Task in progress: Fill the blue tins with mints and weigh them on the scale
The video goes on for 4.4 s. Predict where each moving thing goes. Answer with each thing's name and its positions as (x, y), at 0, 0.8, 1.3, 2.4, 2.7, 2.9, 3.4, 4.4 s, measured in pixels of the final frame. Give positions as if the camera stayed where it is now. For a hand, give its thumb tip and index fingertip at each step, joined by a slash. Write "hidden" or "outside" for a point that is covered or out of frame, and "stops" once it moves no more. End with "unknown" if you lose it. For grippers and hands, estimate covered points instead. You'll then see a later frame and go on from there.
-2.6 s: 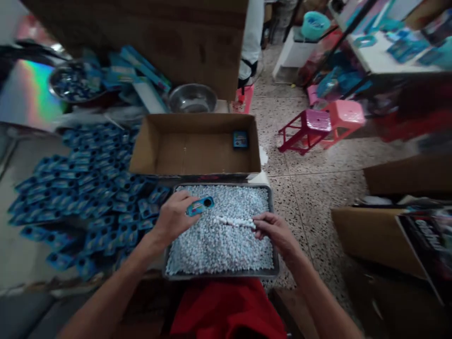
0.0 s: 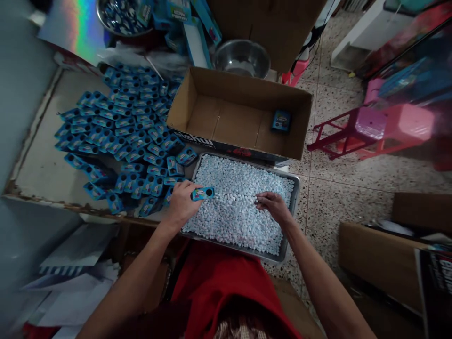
blue mint tin: (203, 194) (213, 193) (205, 199) (208, 199) (205, 201) (203, 202) (209, 205) (146, 208)
narrow metal scoop: (239, 199) (241, 195) (243, 204) (239, 199) (267, 201) (256, 200) (236, 204) (248, 187)
left hand: (200, 197)/(203, 189) (211, 197)/(214, 189) (207, 206)/(205, 195) (209, 204)/(208, 194) (206, 206)/(204, 195) (205, 209)/(202, 198) (212, 210)/(211, 198) (158, 216)/(149, 212)
right hand: (258, 198)/(257, 198) (260, 194)/(256, 192) (250, 200)/(250, 201) (262, 200)/(259, 196) (274, 201)/(277, 200) (258, 200)/(259, 200) (251, 202)/(247, 201) (250, 187)/(250, 188)

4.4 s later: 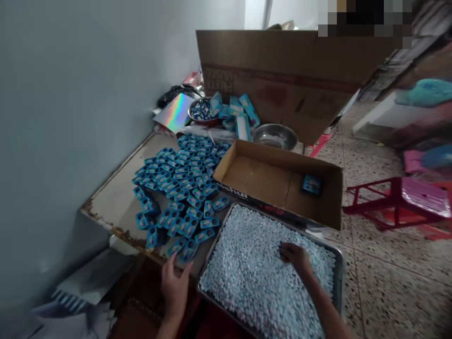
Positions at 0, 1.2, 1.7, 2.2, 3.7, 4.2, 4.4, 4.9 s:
blue mint tin: (311, 185) (317, 190) (289, 185) (250, 231) (246, 245) (249, 250) (245, 250) (228, 253)
narrow metal scoop: (280, 248) (282, 286) (307, 286) (288, 259) (279, 257) (279, 258) (308, 262) (277, 256)
left hand: (189, 259)/(180, 252) (318, 197)/(323, 181) (298, 184)/(293, 173) (258, 231)/(250, 221) (242, 248)/(245, 240) (246, 255)/(249, 245) (244, 258)/(242, 245) (229, 259)/(227, 247)
right hand: (282, 248)/(283, 250) (299, 293)/(291, 295) (336, 305)/(324, 303) (312, 269)/(308, 268) (300, 262)/(298, 260) (301, 262)/(296, 260) (323, 269)/(322, 268) (284, 257)/(284, 256)

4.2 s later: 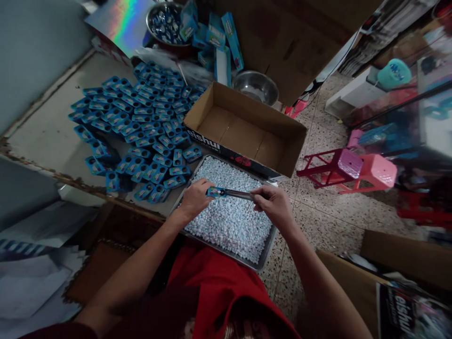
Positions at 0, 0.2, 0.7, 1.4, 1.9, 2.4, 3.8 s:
blue mint tin: (215, 192) (211, 192) (196, 196) (206, 194) (202, 194) (173, 206) (206, 206)
narrow metal scoop: (239, 194) (260, 200) (238, 198) (231, 194) (244, 194) (242, 203) (240, 206)
left hand: (211, 195)/(215, 188) (209, 198)/(208, 188) (195, 200)/(194, 191) (205, 200)/(206, 190) (203, 200)/(200, 190) (177, 211)/(170, 202) (208, 214)/(204, 203)
right hand: (255, 195)/(251, 195) (270, 203)/(270, 203) (244, 197)/(243, 198) (244, 192)/(241, 192) (258, 200)/(257, 198) (253, 204)/(254, 206) (243, 210)/(242, 208)

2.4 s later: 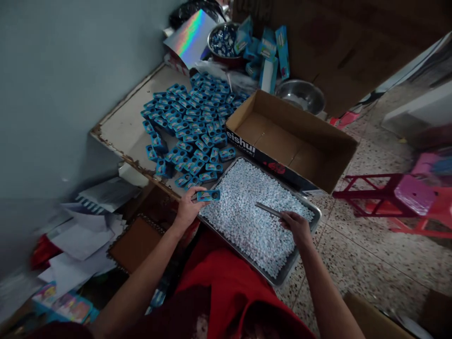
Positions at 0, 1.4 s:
blue mint tin: (208, 196) (236, 203)
left hand: (211, 201)/(206, 192) (237, 211)/(235, 200)
right hand: (282, 213)/(282, 216) (271, 217)/(269, 214)

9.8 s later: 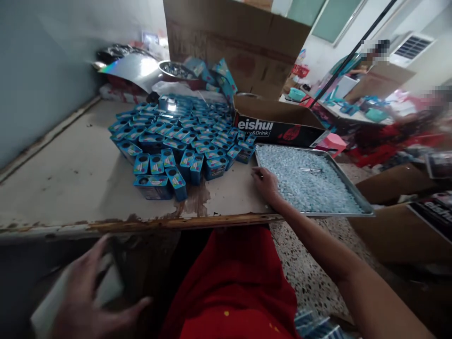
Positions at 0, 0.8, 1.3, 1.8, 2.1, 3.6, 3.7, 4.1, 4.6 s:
blue mint tin: (177, 183) (177, 183) (177, 183) (178, 178) (184, 179) (255, 171) (255, 173) (248, 174) (248, 176)
right hand: (255, 175)/(253, 170) (269, 192)/(262, 190) (242, 207)/(237, 205) (270, 184)/(270, 174) (282, 185)/(281, 177) unknown

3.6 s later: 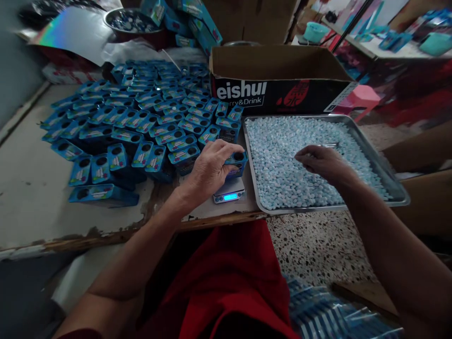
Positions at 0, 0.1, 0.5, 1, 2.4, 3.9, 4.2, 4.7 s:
blue mint tin: (235, 163) (236, 164) (227, 167) stops
left hand: (234, 165)/(242, 154) (234, 165)/(243, 155) (230, 173)/(228, 149) (204, 178)/(195, 154) (206, 185)/(199, 165) (199, 190)/(197, 174) (196, 190)/(194, 175) (196, 191)/(193, 175)

